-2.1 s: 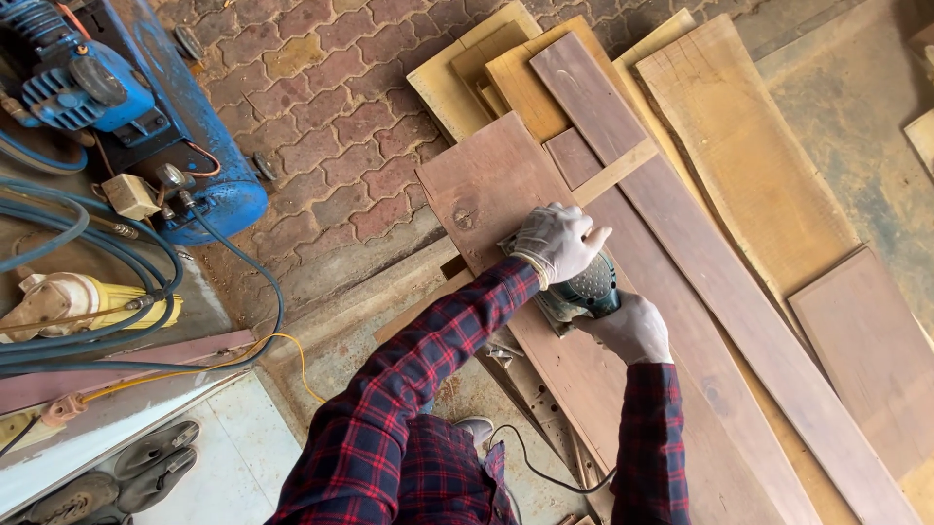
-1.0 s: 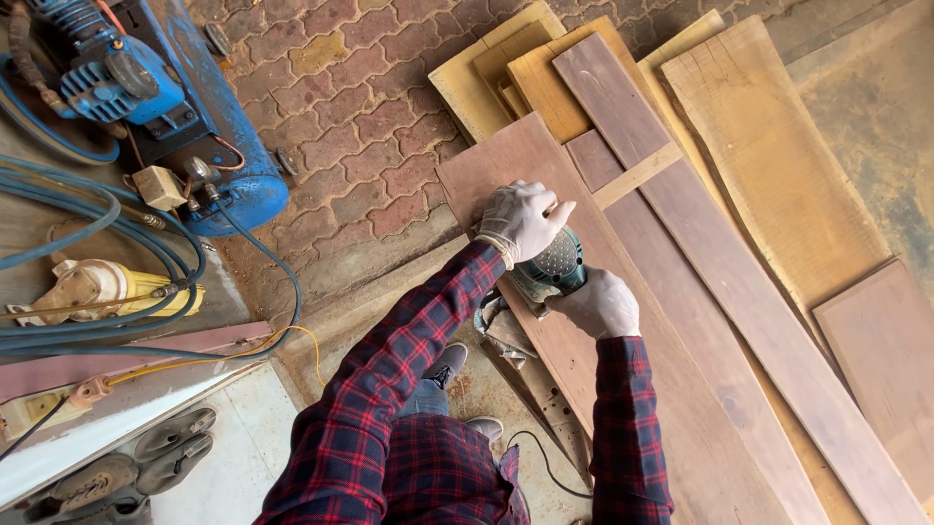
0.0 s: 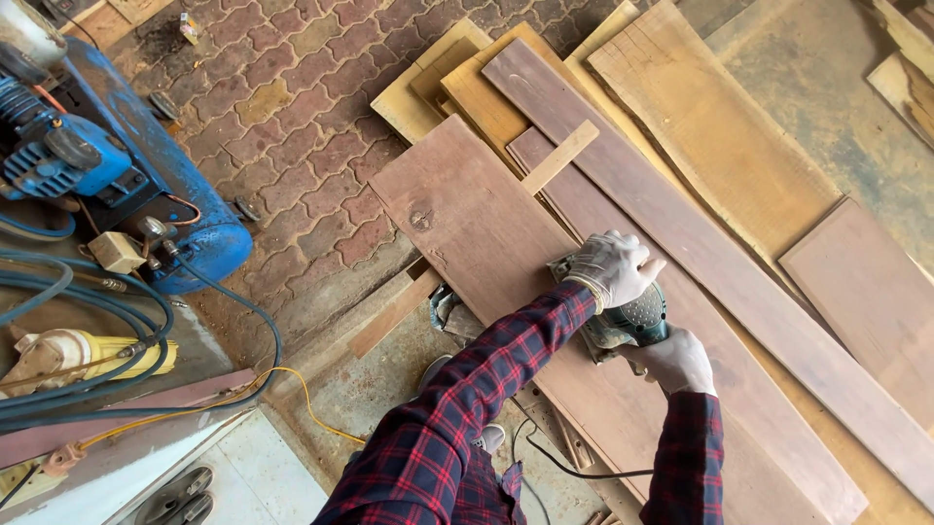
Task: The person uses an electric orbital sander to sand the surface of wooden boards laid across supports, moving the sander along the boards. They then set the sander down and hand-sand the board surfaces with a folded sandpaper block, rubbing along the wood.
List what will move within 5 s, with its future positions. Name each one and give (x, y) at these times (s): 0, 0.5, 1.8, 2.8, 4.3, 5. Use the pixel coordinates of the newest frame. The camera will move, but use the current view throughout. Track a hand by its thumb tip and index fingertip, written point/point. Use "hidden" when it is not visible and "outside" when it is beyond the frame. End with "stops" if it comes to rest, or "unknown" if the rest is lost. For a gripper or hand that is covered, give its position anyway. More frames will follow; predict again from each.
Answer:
teal electric orbital sander: (623, 312) (603, 326) (440, 178) (555, 348) (685, 433) (643, 344)
left hand: (662, 262)/(636, 262) (638, 276)/(613, 277) (441, 114)/(429, 133) (577, 284)/(554, 289) (725, 392)/(697, 386) (675, 289)/(647, 293)
right hand: (617, 350)/(635, 358) (599, 364)/(617, 367) (448, 213)/(464, 198) (561, 390)/(575, 381) (683, 470)/(702, 477) (644, 379)/(660, 375)

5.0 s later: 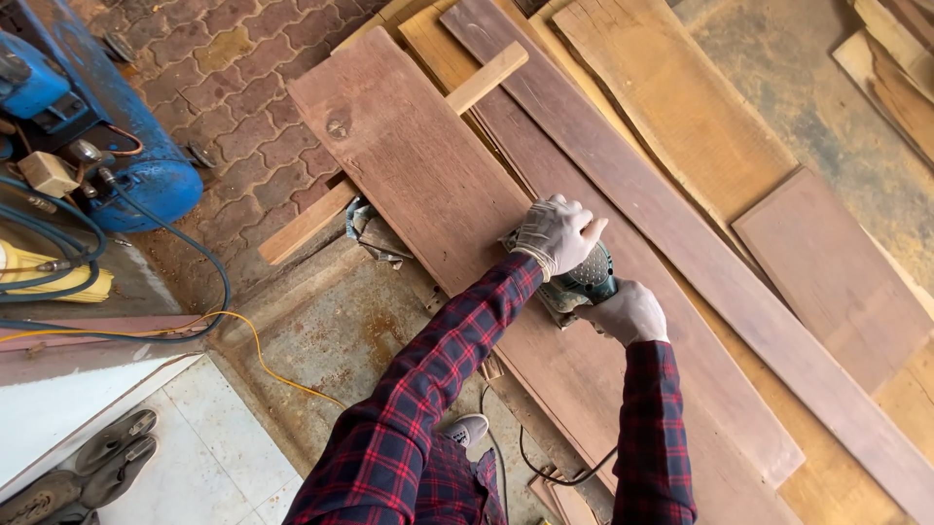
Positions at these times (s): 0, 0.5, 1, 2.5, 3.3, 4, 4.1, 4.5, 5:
teal electric orbital sander: (575, 279) (675, 377) (720, 454) (586, 375) (681, 509) outside outside (619, 474) (598, 429)
left hand: (604, 220)/(580, 228) (722, 333)/(695, 333) (774, 431)/(740, 416) (621, 331)/(592, 332) (741, 494)/(710, 476) outside/(682, 517) outside/(667, 507) (657, 457)/(628, 444) (632, 399)/(607, 391)
right hand: (575, 312)/(593, 310) (673, 415)/(688, 422) (710, 493)/(724, 500) (578, 412)/(603, 397) outside outside outside (605, 508)/(627, 487) (589, 466)/(608, 442)

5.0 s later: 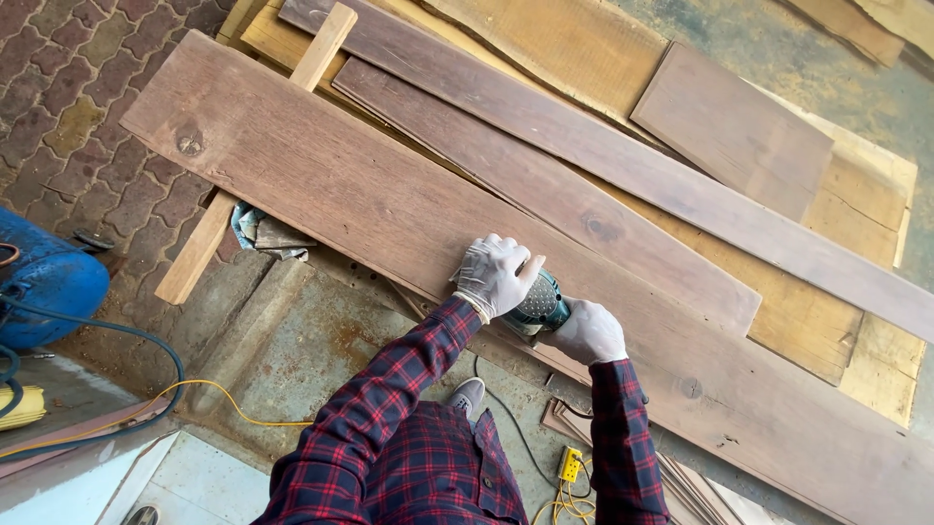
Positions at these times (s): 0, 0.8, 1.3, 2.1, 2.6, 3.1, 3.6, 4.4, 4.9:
teal electric orbital sander: (530, 302) (639, 368) (677, 377) (583, 313) (642, 333) (792, 417) (846, 440) (798, 437) (743, 425)
left hand: (540, 259)/(520, 264) (671, 332)/(643, 331) (715, 344)/(693, 332) (593, 277)/(583, 275) (661, 294)/(656, 285) (833, 388)/(815, 361) (882, 440)/(884, 393) (831, 394)/(794, 394) (763, 381)/(728, 388)
right hand: (537, 338)/(550, 313) (637, 400)/(653, 395) (672, 410)/(685, 414) (584, 351)/(596, 327) (636, 366)/(645, 347) (777, 444)/(794, 458) (836, 472)/(848, 482) (810, 478)/(818, 453) (756, 466)/(759, 434)

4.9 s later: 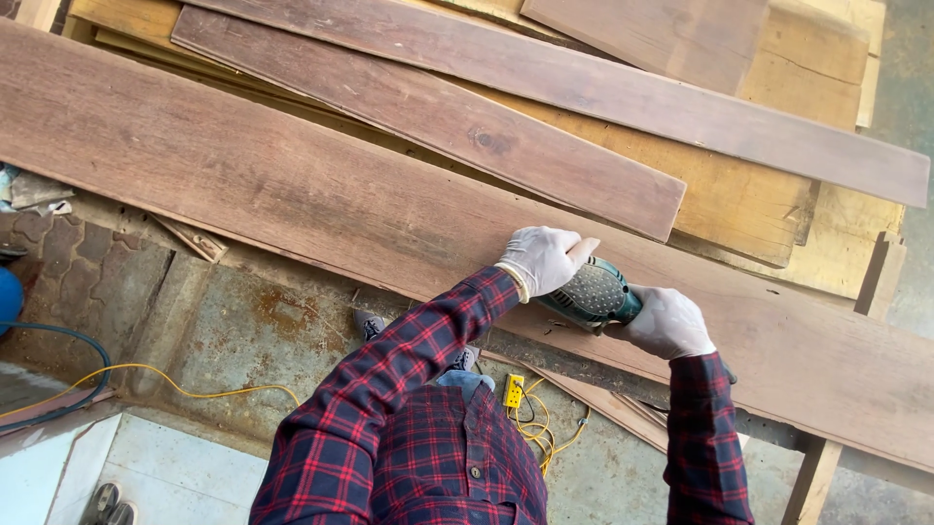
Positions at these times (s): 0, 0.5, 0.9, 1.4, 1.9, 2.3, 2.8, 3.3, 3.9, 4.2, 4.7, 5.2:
teal electric orbital sander: (587, 293) (542, 304) (588, 322) (701, 317) (688, 260) (633, 253) (543, 214) (441, 168) (319, 148) (280, 149) (380, 182) (539, 237)
long wide reddish-brown board with knots: (467, 245) (467, 245) (467, 245) (471, 228) (436, 236) (354, 220) stops
left hand: (594, 243)/(570, 259) (538, 258)/(517, 279) (586, 276)/(561, 297) (574, 196)/(553, 189) (570, 200)/(555, 180) (645, 226)/(635, 181) (552, 158)/(524, 172) (428, 101)/(417, 127) (293, 75)/(296, 106) (250, 79)/(255, 108) (371, 111)/(367, 131) (560, 176)/(541, 184)
right hand: (601, 331)/(613, 300) (564, 339)/(568, 303) (613, 360)/(614, 325) (696, 380)/(703, 356) (712, 269)/(722, 255) (655, 285)/(676, 275) (565, 245)/(590, 236) (459, 201)/(486, 190) (345, 179)/(374, 169) (301, 182)/(325, 168) (392, 222)/(423, 217) (544, 278)/(567, 279)

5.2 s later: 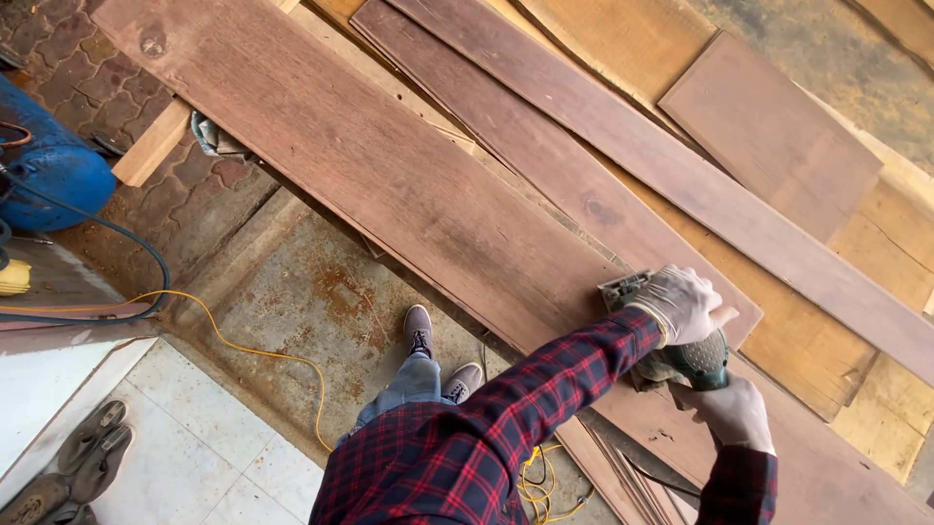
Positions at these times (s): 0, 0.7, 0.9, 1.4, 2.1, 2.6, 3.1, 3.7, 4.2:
teal electric orbital sander: (683, 351) (633, 329) (595, 305) (551, 300) (539, 332) (482, 276) (392, 225) (288, 144) (175, 80)
left hand: (736, 314)/(703, 307) (669, 289)/(642, 286) (621, 264)/(596, 266) (563, 256)/(536, 264) (548, 285)/(524, 293) (484, 224)/(463, 239) (389, 170)/(376, 189) (275, 85)/(269, 107) (157, 19)/(162, 46)
right hand: (673, 389)/(690, 396) (637, 367)/(659, 364) (604, 346)/(628, 338) (561, 339)/(578, 318) (550, 365)/(566, 339) (494, 312)/(512, 289) (402, 262)/(429, 246) (300, 179)/(324, 159) (182, 114)/(211, 94)

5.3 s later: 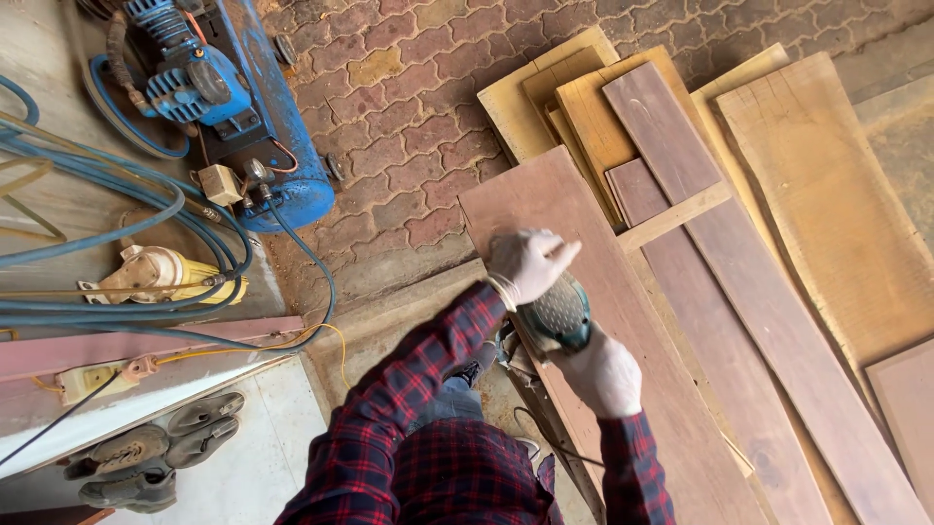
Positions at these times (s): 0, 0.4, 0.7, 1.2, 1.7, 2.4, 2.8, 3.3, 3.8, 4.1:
teal electric orbital sander: (553, 308) (624, 399) (623, 378) (567, 241) (557, 224) (666, 424) (678, 414) (617, 257) (585, 187) (623, 275)
left hand: (572, 243)/(550, 266) (667, 343)/(636, 351) (660, 319)/(631, 332) (589, 168)/(576, 193) (579, 146)/(568, 172) (715, 364)/(681, 373) (731, 360)/(702, 365) (650, 181)/(624, 207) (608, 101)/(588, 129) (646, 194)/(623, 224)
right hand: (549, 352)/(575, 335) (611, 437)/(640, 429) (610, 415)/(639, 406) (562, 283)/(588, 267) (558, 271)/(581, 254) (652, 458)/(677, 450) (660, 451)/(684, 447) (612, 296)/(636, 284) (580, 232)/(605, 216) (618, 314)/(642, 297)

